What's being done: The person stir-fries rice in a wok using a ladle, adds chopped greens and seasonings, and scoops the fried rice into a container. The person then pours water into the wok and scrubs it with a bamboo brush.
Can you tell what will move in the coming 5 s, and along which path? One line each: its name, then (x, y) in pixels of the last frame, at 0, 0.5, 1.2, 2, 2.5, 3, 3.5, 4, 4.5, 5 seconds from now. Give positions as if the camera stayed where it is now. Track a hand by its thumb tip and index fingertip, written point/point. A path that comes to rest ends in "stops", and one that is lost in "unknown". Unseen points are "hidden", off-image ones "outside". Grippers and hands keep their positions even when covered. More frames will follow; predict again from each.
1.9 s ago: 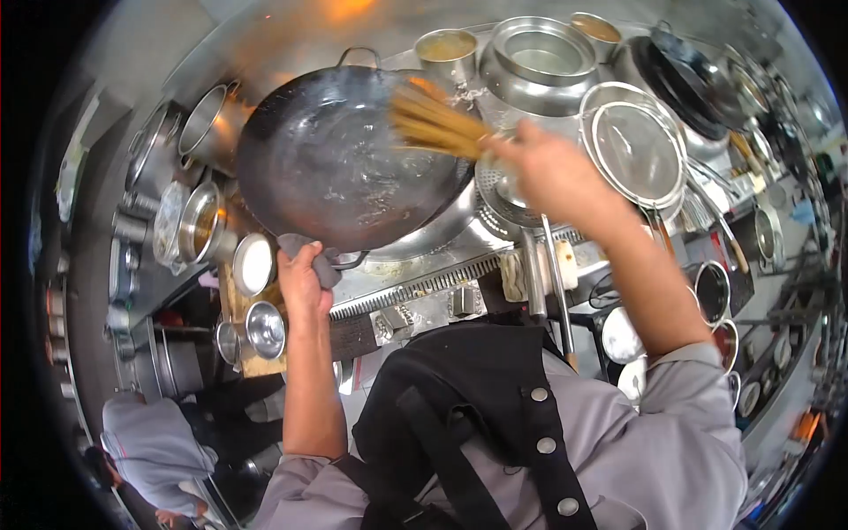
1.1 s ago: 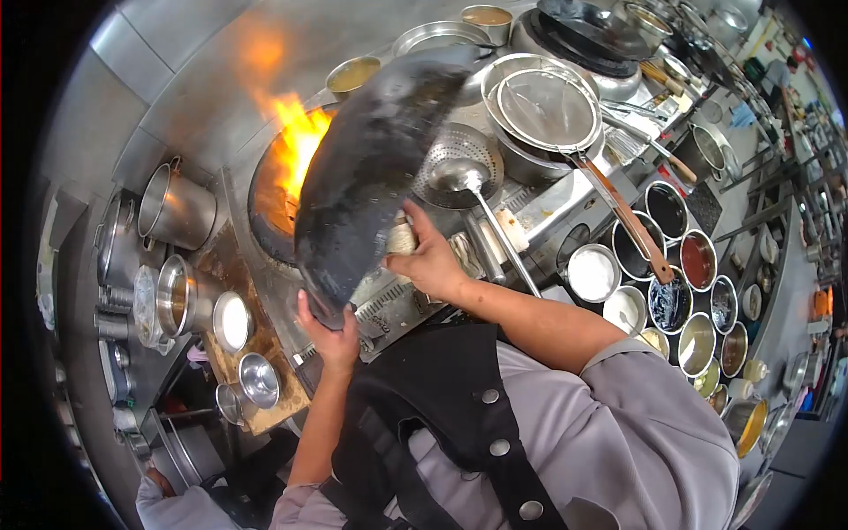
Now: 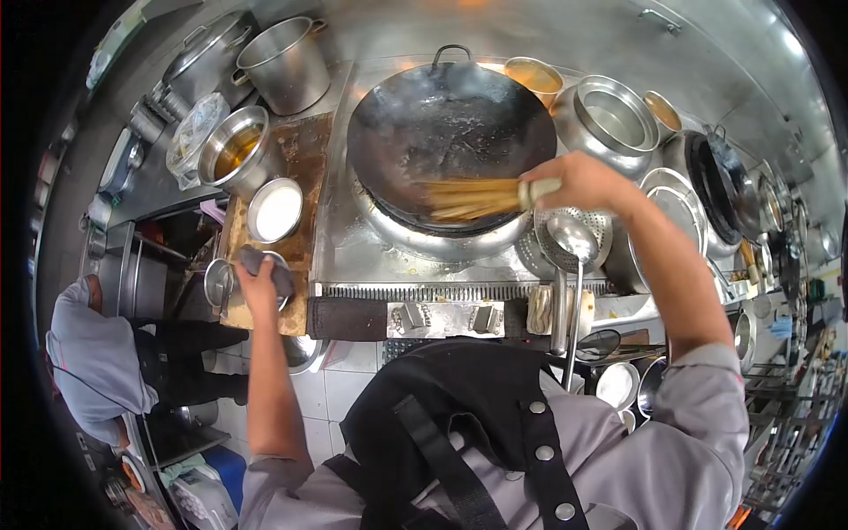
bamboo wok brush: (490, 197) (420, 168) (452, 177) (516, 67) (542, 99) (564, 105) (346, 257) (434, 295) (420, 351) (467, 310)
left hand: (268, 254)/(251, 247) (459, 228)/(457, 218) (448, 226)/(443, 223) (446, 224)/(441, 222) (449, 225)/(444, 224) (429, 239)/(431, 213) (344, 361)/(337, 329) stops
right hand: (544, 196)/(529, 173) (452, 190)/(447, 164) (495, 193)/(482, 164) (511, 105)/(522, 79) (570, 132)/(574, 120) (587, 139)/(590, 117) (359, 279)/(360, 275) (475, 301)/(465, 291) (484, 363)/(465, 346) (533, 333)/(520, 311)

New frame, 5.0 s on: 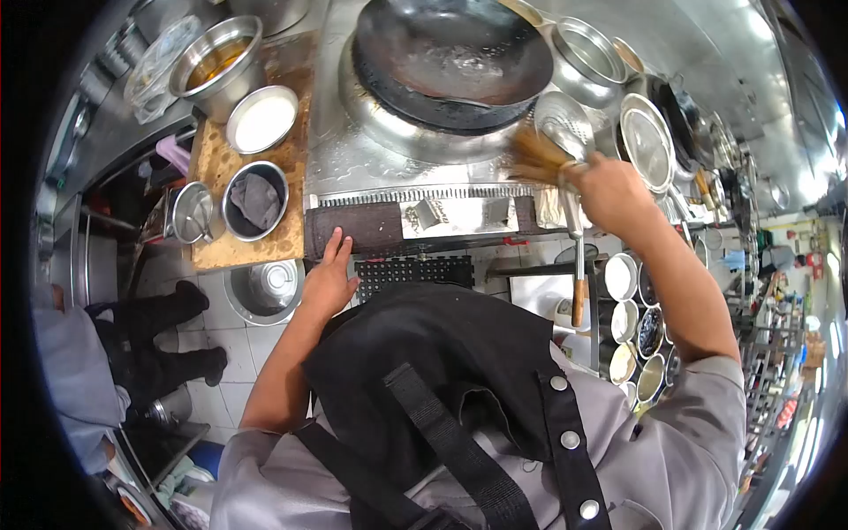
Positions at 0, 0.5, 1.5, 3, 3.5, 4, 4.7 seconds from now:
bamboo wok brush: (546, 159) (432, 153) (415, 207) (341, 167) stops
steel ladle with wooden handle: (578, 219) (578, 219) (578, 219) (640, 158) (621, 69) (647, 46) (637, 47)
left hand: (355, 279)/(346, 237) (352, 277)/(345, 236) (419, 202)/(427, 210) (379, 295)/(374, 287) (376, 322)/(367, 317) (391, 318)/(380, 313) (398, 314)/(385, 310)
right hand: (589, 189)/(571, 174) (490, 180)/(466, 160) (465, 313)/(446, 276) (626, 218)/(621, 204) (623, 66)/(625, 66) (634, 59)/(635, 60) (632, 63)/(632, 64)

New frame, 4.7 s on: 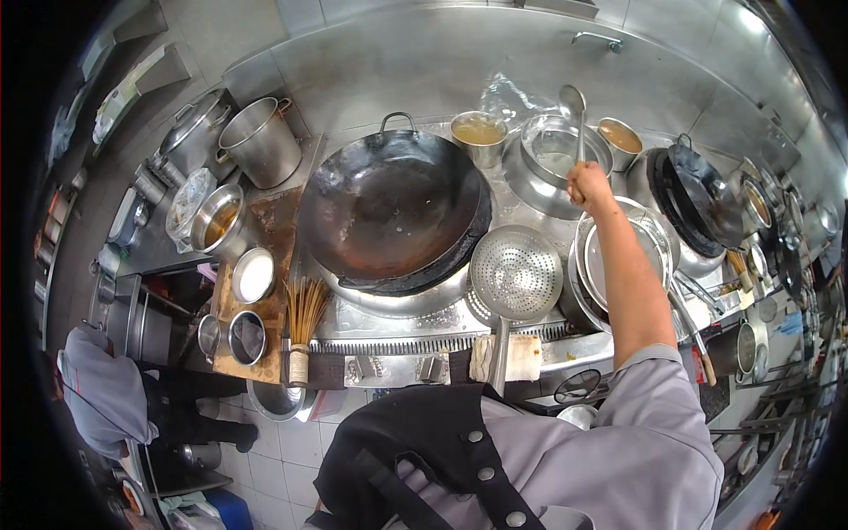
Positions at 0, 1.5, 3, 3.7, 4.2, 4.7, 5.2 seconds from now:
bamboo wok brush: (302, 327) (302, 327) (302, 327) (302, 327) (302, 327) (290, 319) (316, 364)
steel ladle with wooden handle: (580, 139) (621, 212) (643, 220) (588, 178) (565, 234) (418, 394) (519, 383)
perforated steel skimmer: (515, 273) (528, 218) (533, 202) (515, 280) stops
left hand: (352, 438)/(346, 433) (534, 278)/(535, 259) (539, 261)/(534, 241) (487, 392)/(501, 373) (316, 385)/(307, 367) (278, 357)/(276, 334) (284, 392)/(296, 372)
right hand: (569, 168)/(572, 168) (631, 268)/(632, 246) (668, 277)/(663, 252) (615, 172)/(614, 177) (609, 247)/(601, 258) (453, 461)/(448, 455) (504, 466)/(533, 427)

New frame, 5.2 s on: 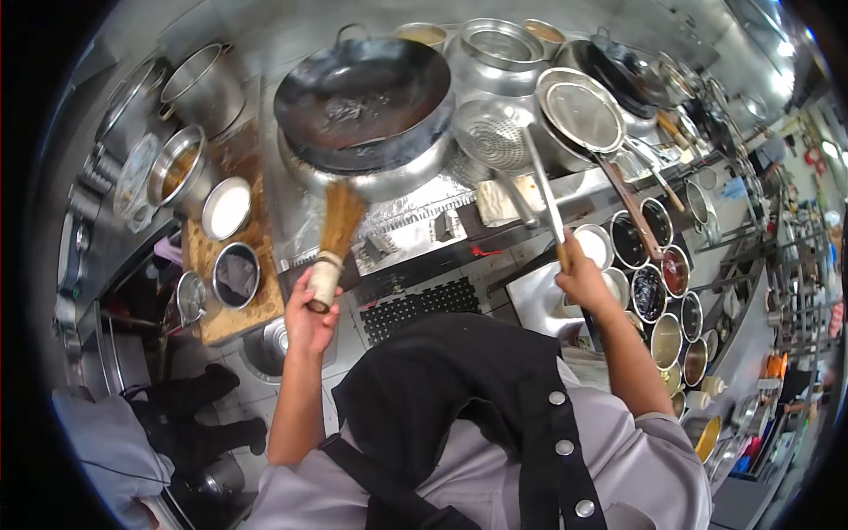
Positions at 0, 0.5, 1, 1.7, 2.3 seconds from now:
bamboo wok brush: (335, 245) (303, 237) stops
steel ladle with wooden handle: (543, 188) (544, 212) (548, 202) (572, 201) (532, 191)
perforated steel skimmer: (494, 134) (494, 134) (498, 132) (479, 96) (500, 133)
left hand: (310, 285)/(315, 262) (422, 243)/(414, 230) (529, 175)/(526, 180) (494, 220)/(479, 200) (517, 175)/(526, 190)
right hand: (559, 275)/(568, 228) (606, 257)/(604, 242) (551, 279)/(556, 256) (565, 302)/(569, 286) (534, 268)/(543, 246)

